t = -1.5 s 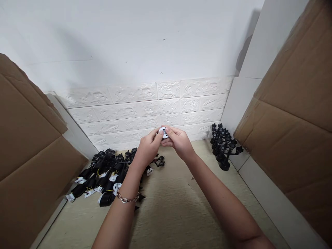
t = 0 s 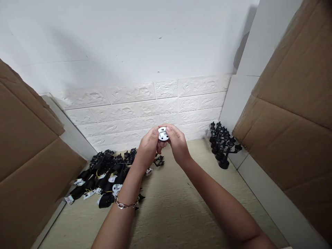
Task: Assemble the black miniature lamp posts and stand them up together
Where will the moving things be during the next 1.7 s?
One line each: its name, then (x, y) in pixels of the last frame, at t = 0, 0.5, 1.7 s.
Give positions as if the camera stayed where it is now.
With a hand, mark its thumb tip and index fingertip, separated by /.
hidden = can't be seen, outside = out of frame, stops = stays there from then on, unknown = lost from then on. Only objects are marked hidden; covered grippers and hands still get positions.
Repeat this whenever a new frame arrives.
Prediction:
black miniature lamp post: (163, 136) (165, 139) (191, 137)
left hand: (157, 127)/(168, 128) (162, 131)/(166, 134) (153, 135)/(167, 129)
right hand: (166, 127)/(157, 128) (167, 130)/(157, 133) (208, 115)/(205, 120)

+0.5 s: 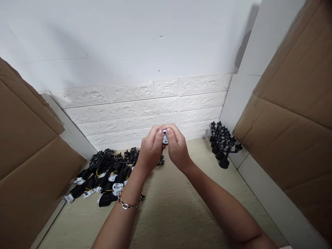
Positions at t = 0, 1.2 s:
black miniature lamp post: (165, 138) (191, 136)
left hand: (162, 130)/(166, 133) (153, 134)/(167, 128)
right hand: (167, 129)/(157, 132) (208, 114)/(206, 119)

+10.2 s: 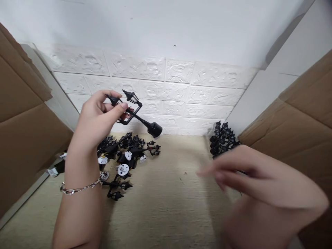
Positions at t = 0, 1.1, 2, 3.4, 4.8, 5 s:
black miniature lamp post: (137, 116) (164, 137) (168, 134) stops
left hand: (128, 106)/(122, 97) (156, 130)/(159, 114) (176, 145)/(172, 129) (174, 143)/(179, 127) (176, 138)/(171, 114) (175, 138)/(171, 116)

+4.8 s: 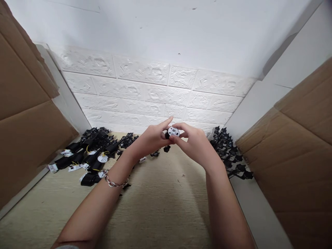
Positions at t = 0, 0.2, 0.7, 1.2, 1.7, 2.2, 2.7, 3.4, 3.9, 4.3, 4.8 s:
black miniature lamp post: (168, 136) (168, 135) (167, 134) (167, 133) (168, 132) (167, 130) (164, 129) (160, 125) (165, 123) (167, 123) (172, 128)
left hand: (176, 140)/(173, 117) (176, 140)/(172, 118) (173, 140)/(176, 130) (172, 137)/(174, 130) (171, 134)/(173, 129) (172, 133)/(172, 118) (172, 134)/(169, 127) (160, 130)/(166, 120) (166, 124)/(171, 115) (170, 123)/(171, 114) (174, 127)/(177, 120)
right hand: (174, 136)/(169, 130) (174, 136)/(172, 131) (174, 138)/(168, 133) (172, 135)/(168, 133) (169, 134)/(171, 134) (172, 133)/(168, 130) (169, 132)/(167, 129) (164, 129)/(162, 121) (168, 127)/(165, 117) (173, 121)/(173, 112) (178, 123)/(169, 120)

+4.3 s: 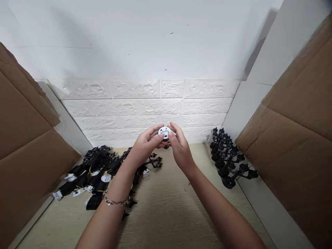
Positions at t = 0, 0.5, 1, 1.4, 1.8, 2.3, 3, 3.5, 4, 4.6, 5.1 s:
black miniature lamp post: (164, 135) (169, 138) (170, 139) (172, 138) (172, 138) (173, 142) (171, 143) (171, 143) (172, 143) (170, 145) (164, 150)
left hand: (166, 135)/(166, 126) (170, 138)/(173, 130) (173, 141)/(174, 130) (174, 139)/(175, 129) (173, 136)/(175, 127) (169, 132)/(175, 128) (170, 134)/(176, 131) (170, 137)/(174, 130) (171, 137)/(175, 133) (169, 135)/(175, 134) (172, 139)/(173, 136)
right hand: (169, 133)/(169, 123) (174, 133)/(165, 131) (175, 134)/(166, 130) (177, 132)/(169, 129) (176, 132)/(168, 131) (178, 130)/(168, 138) (175, 132)/(169, 141) (177, 136)/(168, 141) (176, 135)/(168, 143) (174, 133)/(166, 140) (168, 138)/(161, 150)

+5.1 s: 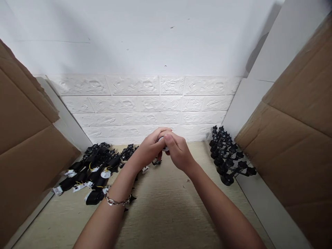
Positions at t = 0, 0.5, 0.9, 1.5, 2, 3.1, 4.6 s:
black miniature lamp post: (163, 147) (166, 148) (168, 147) (166, 137) (171, 140) (174, 139) (168, 142)
left hand: (171, 135)/(172, 133) (172, 136)/(174, 135) (173, 138)/(177, 133) (167, 130)/(175, 133) (172, 134)/(175, 134) (172, 133)/(177, 136) (165, 129)/(171, 135)
right hand: (166, 134)/(160, 147) (169, 131)/(158, 148) (172, 126)/(163, 146) (160, 141)/(162, 129) (176, 130)/(165, 126) (178, 130)/(166, 129) (176, 124)/(166, 125)

